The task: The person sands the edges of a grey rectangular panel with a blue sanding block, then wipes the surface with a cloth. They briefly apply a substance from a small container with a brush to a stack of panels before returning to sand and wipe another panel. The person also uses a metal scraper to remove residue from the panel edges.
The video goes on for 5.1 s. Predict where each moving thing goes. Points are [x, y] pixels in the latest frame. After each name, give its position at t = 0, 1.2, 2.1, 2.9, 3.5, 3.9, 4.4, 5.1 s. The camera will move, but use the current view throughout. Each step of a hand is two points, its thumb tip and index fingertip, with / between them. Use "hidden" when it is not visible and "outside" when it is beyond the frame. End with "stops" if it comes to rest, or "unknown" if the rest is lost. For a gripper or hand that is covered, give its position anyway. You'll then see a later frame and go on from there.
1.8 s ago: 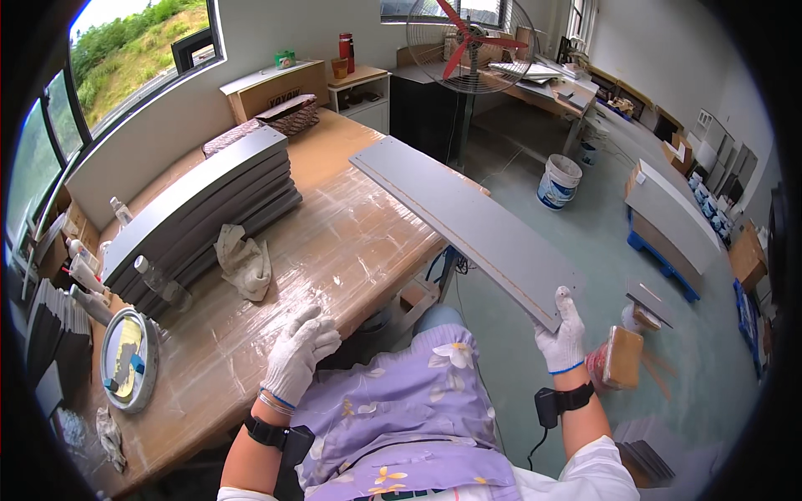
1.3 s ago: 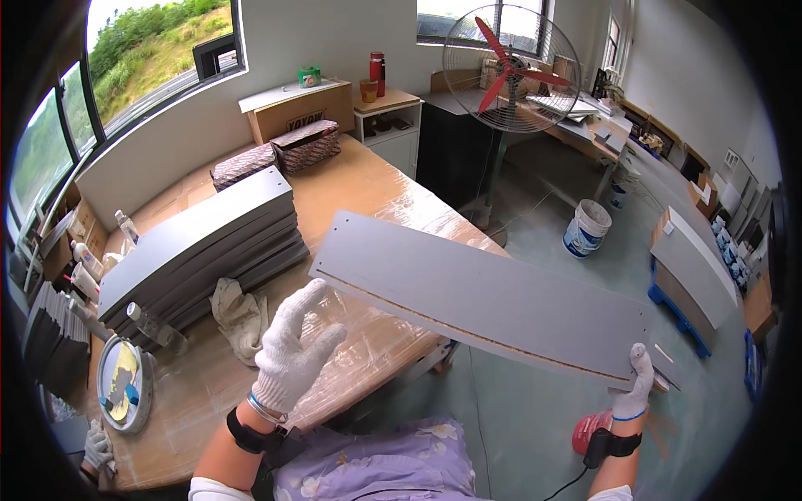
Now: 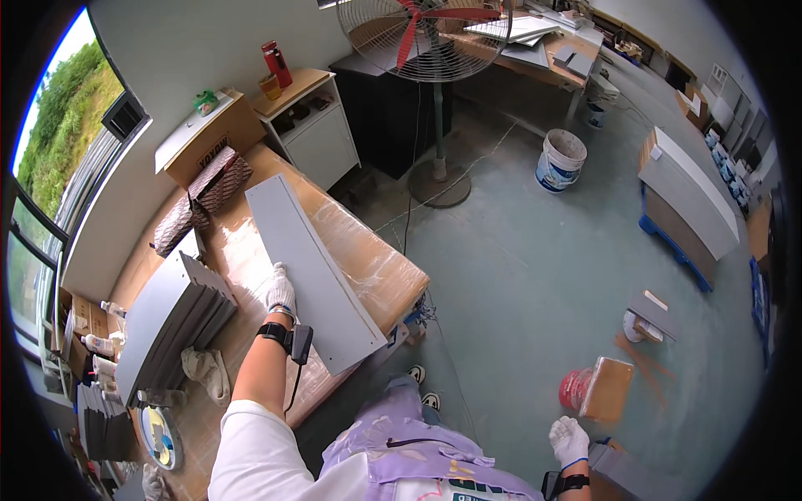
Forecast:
left hand: [274, 262]/[286, 273] [399, 205]/[376, 204] [638, 209]/[627, 203] [678, 241]/[670, 242] [723, 325]/[719, 316] [733, 382]/[731, 378] [721, 430]/[720, 424] [712, 451]/[712, 447]
right hand: [574, 415]/[569, 419] [545, 489]/[539, 490] [599, 449]/[593, 446] [609, 424]/[606, 419] [659, 451]/[659, 448] [661, 444]/[662, 445] [690, 461]/[689, 459] unknown

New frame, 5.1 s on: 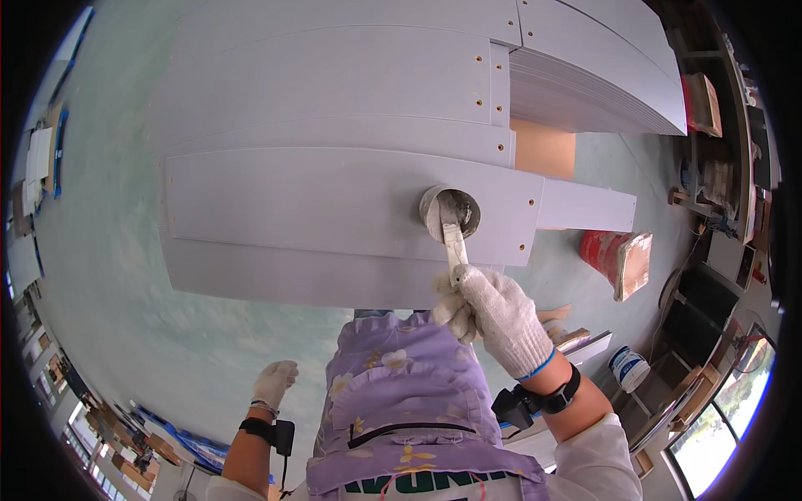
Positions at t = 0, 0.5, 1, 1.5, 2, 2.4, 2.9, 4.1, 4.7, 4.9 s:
metal scraper with pale handle: [455, 248] [473, 251] [463, 253] [468, 257] [479, 269] [475, 274] [471, 272] [477, 269] [467, 279] [468, 273]
left hand: [289, 363]/[293, 367] [288, 350]/[292, 353] [292, 348]/[296, 351] [293, 346]/[299, 351] stops
right hand: [468, 266]/[441, 290] [487, 286]/[457, 310] [478, 290]/[447, 316] [486, 296]/[452, 323] [499, 307]/[468, 340] [497, 314]/[475, 346] [495, 311]/[473, 344] [493, 314]/[477, 342] [475, 333]/[491, 348] [476, 328]/[494, 339]

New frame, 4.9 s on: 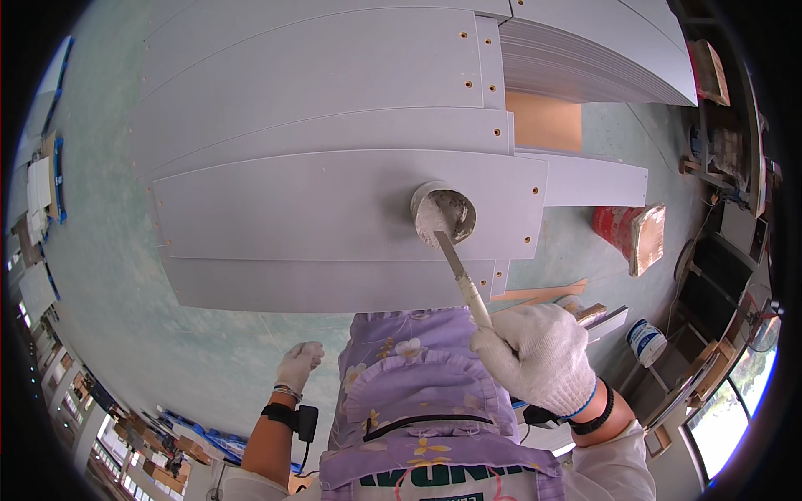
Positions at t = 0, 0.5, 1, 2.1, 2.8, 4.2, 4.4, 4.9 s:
metal scraper with pale handle: [464, 283] [461, 286] [459, 287] [462, 236] [464, 237] [449, 252] stops
left hand: [310, 343]/[318, 346] [310, 342]/[318, 346] [310, 342]/[319, 345] [306, 341]/[315, 344] [304, 340]/[314, 342] [296, 331]/[305, 334] [292, 330]/[301, 334] [365, 338]/[359, 350]
right hand: [476, 338]/[496, 347] [477, 340]/[505, 349] [478, 343]/[503, 349] [484, 262]/[454, 303] [494, 255]/[458, 281] [531, 345]/[524, 350] [534, 378]/[531, 386] [545, 382]/[534, 392]

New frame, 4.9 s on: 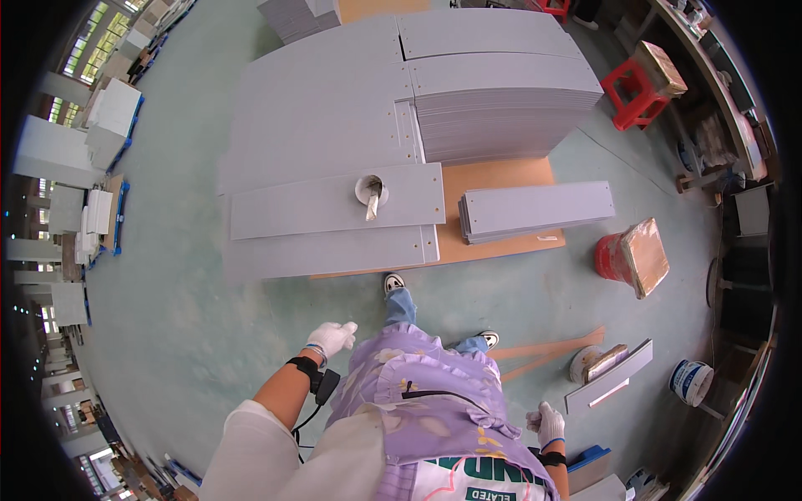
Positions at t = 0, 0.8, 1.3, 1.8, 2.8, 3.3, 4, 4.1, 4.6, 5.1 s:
left hand: [355, 327]/[352, 344] [527, 288]/[511, 292] [604, 237]/[596, 243] [653, 244]/[644, 254] [694, 217]/[687, 226] [702, 172]/[696, 176] [678, 119]/[671, 121] [671, 102]/[665, 104] [670, 76]/[665, 79] [671, 70]/[666, 72]
right hand: [546, 403]/[535, 414] [538, 444]/[536, 442] [605, 419]/[608, 410] [642, 405]/[642, 404] [703, 343]/[701, 345] [727, 277]/[726, 280] [742, 137]/[738, 140] [742, 127]/[739, 130] unknown

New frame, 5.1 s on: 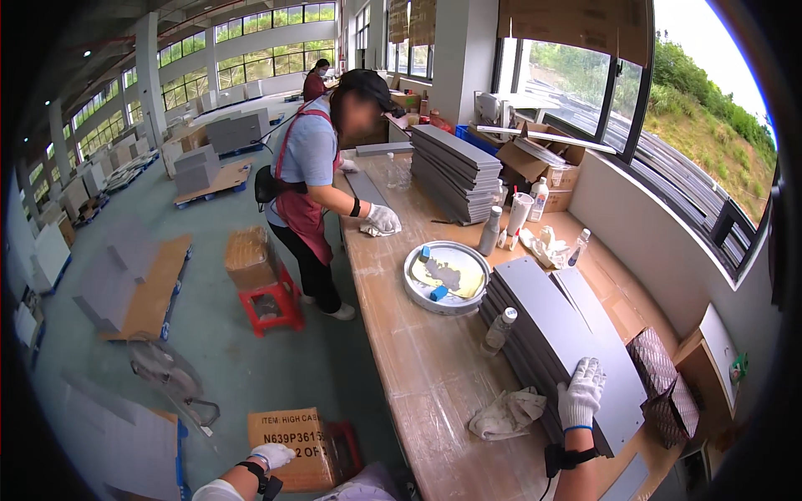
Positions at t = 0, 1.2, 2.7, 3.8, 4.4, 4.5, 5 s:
grey panel with corner holes: [574, 341] [566, 338] [427, 426] [423, 413] [418, 410] [419, 412] [429, 428]
stained white cloth: [508, 415] [508, 415] [508, 415] [508, 415] [487, 418] [482, 424] [379, 323]
left hand: [290, 460]/[287, 459] [500, 276]/[498, 269] [382, 327]/[388, 332] [387, 343]/[399, 343] [377, 332]/[391, 346] [378, 334]/[391, 347] [380, 330]/[390, 334]
right hand: [560, 385]/[588, 358] [600, 423]/[622, 427] outside [506, 432]/[539, 432] [507, 430]/[516, 418] [494, 439]/[502, 428] [370, 351]/[389, 340]

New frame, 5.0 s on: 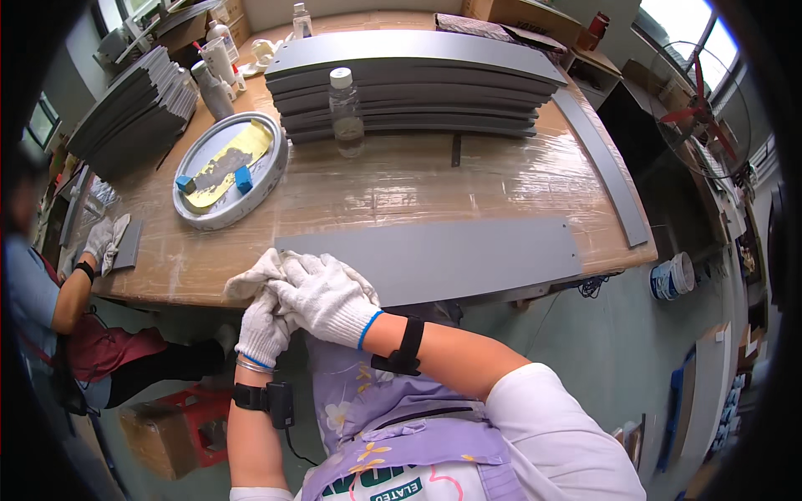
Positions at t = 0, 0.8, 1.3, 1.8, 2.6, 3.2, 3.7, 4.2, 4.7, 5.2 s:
grey panel with corner holes: [432, 259] [409, 263] stops
stained white cloth: [257, 278] [559, 155] stops
thin dark metal blade: [456, 152] [456, 152] hidden hidden [438, 203] hidden hidden [369, 279] hidden hidden
left hand: [266, 285]/[276, 273] [277, 294]/[247, 271] [371, 291]/[354, 252] [377, 284]/[361, 246] [317, 272]/[276, 242] [378, 268]/[380, 253] [358, 241]/[356, 235] [357, 293]/[356, 285] [354, 302]/[352, 297] [349, 279]/[347, 273]
right hand: [297, 309]/[289, 272] [508, 153]/[517, 130] [450, 161]/[463, 156] [474, 162]/[476, 155] [445, 209]/[441, 207] [392, 265]/[382, 263] [381, 228]/[368, 230] [393, 278]/[381, 273] [376, 300]/[367, 295] [362, 274]/[356, 272]

